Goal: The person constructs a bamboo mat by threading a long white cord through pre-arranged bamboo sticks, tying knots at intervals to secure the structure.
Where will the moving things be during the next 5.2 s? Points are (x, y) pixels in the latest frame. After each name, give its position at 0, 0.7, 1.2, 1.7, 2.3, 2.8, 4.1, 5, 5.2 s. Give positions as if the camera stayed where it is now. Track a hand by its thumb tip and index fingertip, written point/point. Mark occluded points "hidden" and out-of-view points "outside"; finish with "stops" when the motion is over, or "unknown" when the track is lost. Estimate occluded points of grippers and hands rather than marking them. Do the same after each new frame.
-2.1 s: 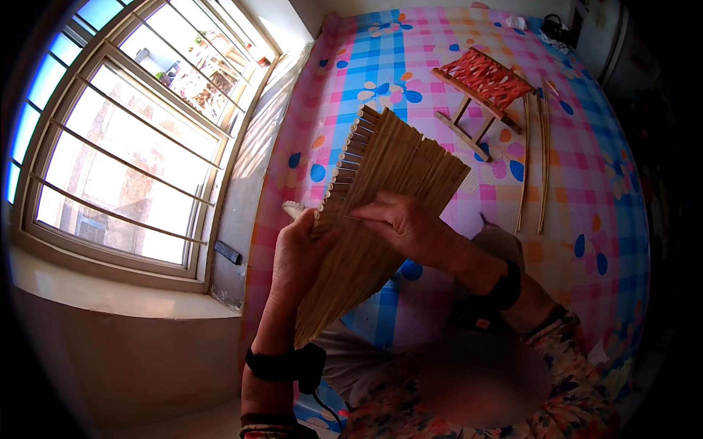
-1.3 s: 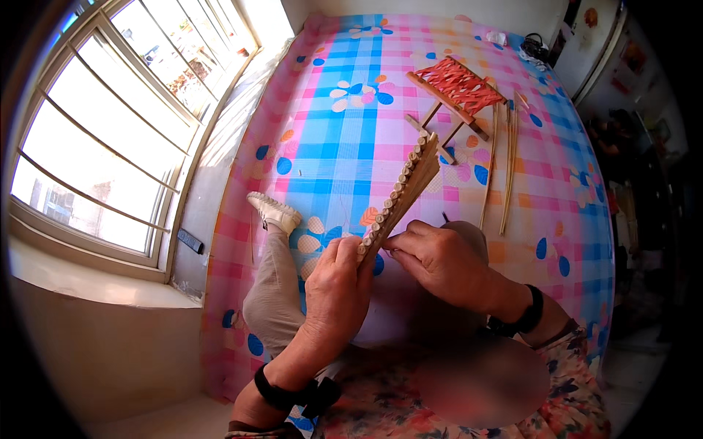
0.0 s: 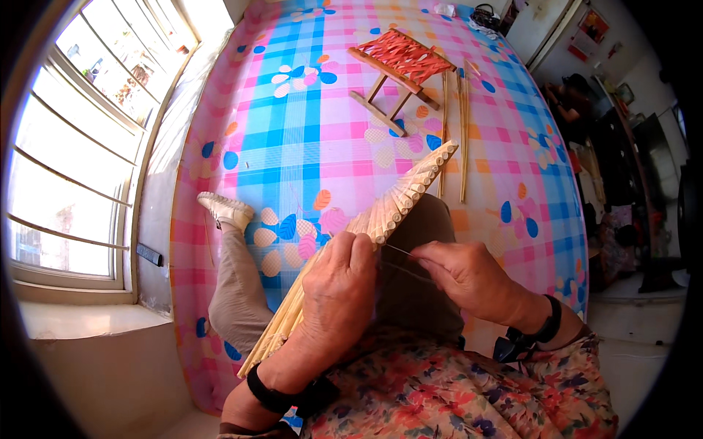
bamboo stick mat: (351, 236) (355, 233) (358, 226) (378, 248) (386, 253) (388, 245) (391, 237) (392, 228) (392, 227)
needle with white cord: (400, 252) (401, 253) (421, 266) (438, 278) hidden hidden hidden (455, 276) (454, 275)
left hand: (369, 258)/(367, 243) (375, 262)/(375, 251) (372, 257)/(372, 243) (387, 318)/(398, 275) (407, 327)/(419, 287) (422, 320)/(424, 273) (434, 296)/(433, 260) (431, 275)/(436, 255) (430, 273)/(436, 251)
right hand: (424, 265)/(416, 257) (422, 264)/(416, 256) (409, 249)/(397, 239) (442, 249)/(433, 250) (463, 264)/(455, 266) (460, 265)/(450, 262) (461, 259)/(451, 254) (456, 249)/(448, 254) (454, 247)/(448, 254)

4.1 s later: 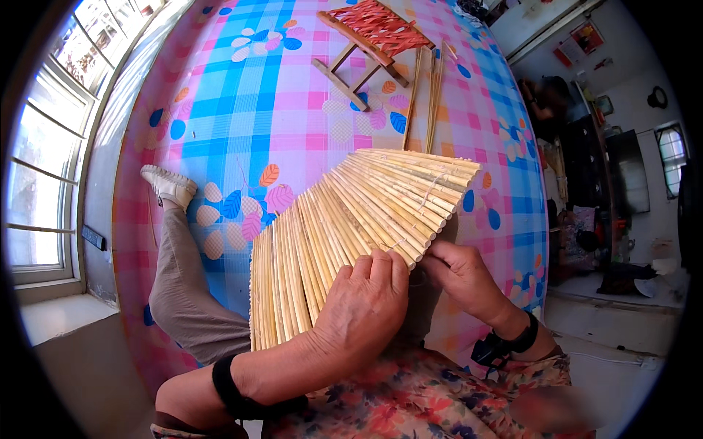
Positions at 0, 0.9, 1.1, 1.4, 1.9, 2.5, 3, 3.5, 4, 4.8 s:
bamboo stick mat: (343, 228) (344, 217) (344, 216) (348, 210) (347, 213) (342, 208) (316, 227) (216, 214) (193, 252) (183, 265)
needle with white cord: hidden (416, 280) (414, 279) (413, 279) (410, 270) (404, 250) (407, 271) hidden hidden hidden
left hand: (390, 298)/(391, 258) (388, 275)/(395, 253) (386, 273)/(395, 249) (383, 272)/(392, 250) (380, 273)/(392, 250) (374, 271)/(385, 248) (351, 276)/(364, 246) (243, 291)/(241, 272) (230, 335)/(231, 321) (242, 320)/(238, 308)
right hand: (423, 257)/(411, 250) (417, 245)/(408, 250) (416, 243)/(408, 250) (412, 240)/(407, 249) (405, 229)/(397, 236) (405, 222)/(384, 214) (477, 173)/(428, 177) (354, 235)/(329, 216) (307, 263)/(284, 249) (263, 309)/(265, 301)

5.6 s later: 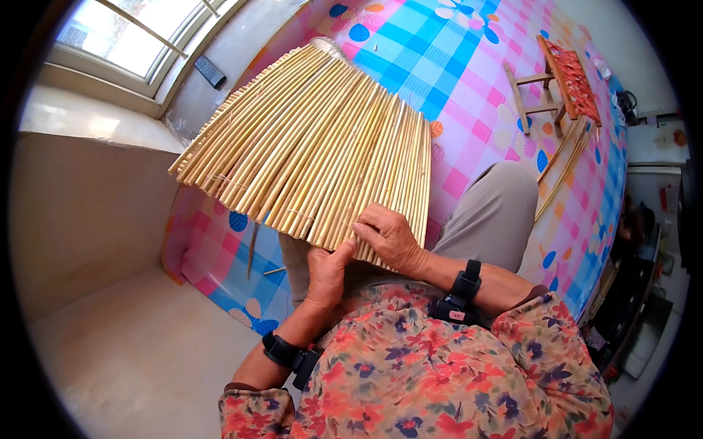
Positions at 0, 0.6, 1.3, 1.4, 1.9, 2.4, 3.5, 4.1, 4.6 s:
bamboo stick mat: (322, 154) (331, 151) (324, 153) (330, 151) (334, 154) (330, 152) (340, 145) (335, 154) (339, 155)
needle with white cord: (354, 233) (360, 234) (403, 148) (423, 134) (359, 220) (360, 210) (364, 198) (364, 223) (370, 214)
left hand: (351, 240)/(349, 227) (354, 241)/(351, 222) (354, 238)/(354, 225) (354, 237)/(352, 222) (354, 238)/(353, 223) (353, 239)/(351, 226) (351, 238)/(345, 220) (320, 256)/(330, 240) (335, 229)/(342, 222)
right hand: (355, 226)/(364, 229) (360, 226)/(367, 227) (433, 120)/(421, 130) (435, 98)/(424, 106) (369, 223)/(361, 213) (372, 207)/(366, 215) (366, 170)/(365, 186) (374, 237)/(370, 233) (384, 235)/(373, 230)

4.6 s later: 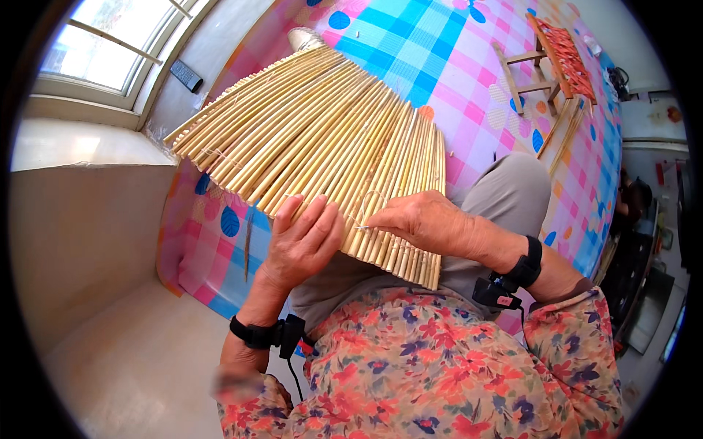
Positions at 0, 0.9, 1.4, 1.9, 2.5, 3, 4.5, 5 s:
bamboo stick mat: (330, 148) (338, 159) (340, 158) (348, 165) (402, 198) (402, 196) (380, 177) (361, 194)
needle with white cord: (368, 209) (381, 217) (384, 215) (391, 220) (464, 208) (455, 203) (427, 205) (473, 174)
left hand: (332, 227)/(339, 220) (342, 239)/(347, 230) (345, 239)/(350, 229) (350, 239)/(356, 235) (433, 221)/(434, 211) (426, 220)/(429, 213) (403, 238)/(422, 234) (368, 225)/(417, 183)
right hand: (385, 229)/(373, 225) (402, 242)/(389, 236) (405, 239)/(391, 234) (423, 229)/(409, 231) (479, 218)/(466, 215) (467, 208)/(458, 203) (441, 219)/(424, 214) (529, 142)/(516, 140)

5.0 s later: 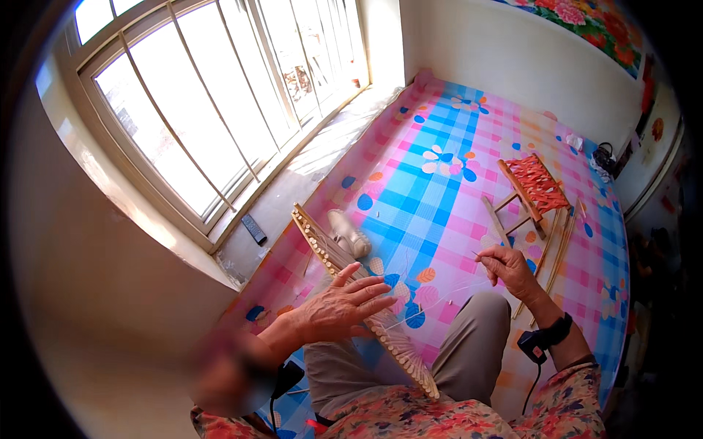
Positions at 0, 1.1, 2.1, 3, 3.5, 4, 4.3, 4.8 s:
bamboo stick mat: (362, 307) (387, 275) (403, 271) (402, 278) (398, 278) (399, 277) (398, 276) (392, 278)
needle with white cord: (445, 296) (465, 281) (445, 303) (454, 298) (445, 295) stops
left hand: (368, 331)/(394, 299) (371, 275)/(376, 271) (365, 274)/(371, 261) (349, 263)/(348, 242) (337, 266)/(322, 239) (333, 263)/(326, 240) (333, 263)/(337, 247) (325, 264)/(329, 252)
right hand: (482, 262)/(473, 265) (489, 251)/(484, 253) (446, 284)/(443, 287) (468, 265)/(465, 270) (454, 260)/(450, 265) (457, 259)/(454, 264) stops

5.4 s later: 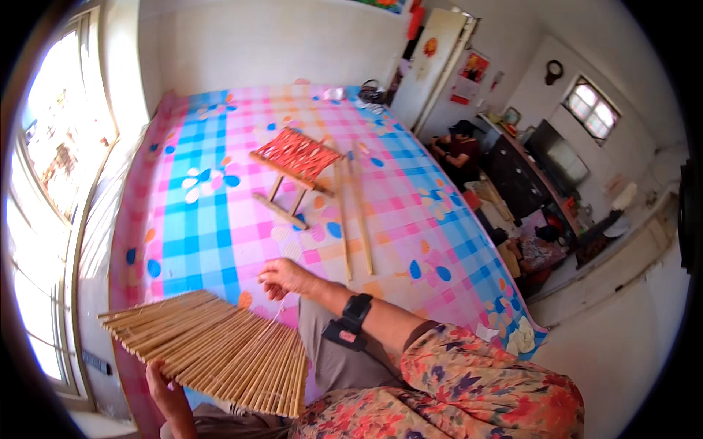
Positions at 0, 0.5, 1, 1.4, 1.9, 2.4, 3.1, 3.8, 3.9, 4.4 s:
bamboo stick mat: (220, 349) (206, 360) (204, 363) (198, 363) (197, 365) (193, 367) (191, 365) (203, 348) (216, 343) (209, 355)
needle with white cord: (277, 314) (274, 308) (253, 305) (229, 352) (228, 373) (225, 375) (220, 390) hidden hidden hidden
left hand: (173, 366)/(164, 351) (173, 384)/(162, 372) (172, 398)/(157, 373) (178, 396)/(175, 379) (194, 399)/(191, 389) (195, 400)/(191, 388) (197, 398)/(192, 387) (207, 342)/(196, 335) (218, 335)/(207, 320) (221, 345)/(211, 331)
right hand: (257, 277)/(257, 282) (268, 270)/(266, 272) (248, 245)/(242, 248) (231, 378)/(226, 377) (233, 392)/(228, 392) (233, 391)/(226, 391) (236, 382)/(234, 385) (242, 328)/(234, 329) (253, 319)/(242, 320) (262, 318)/(250, 323)

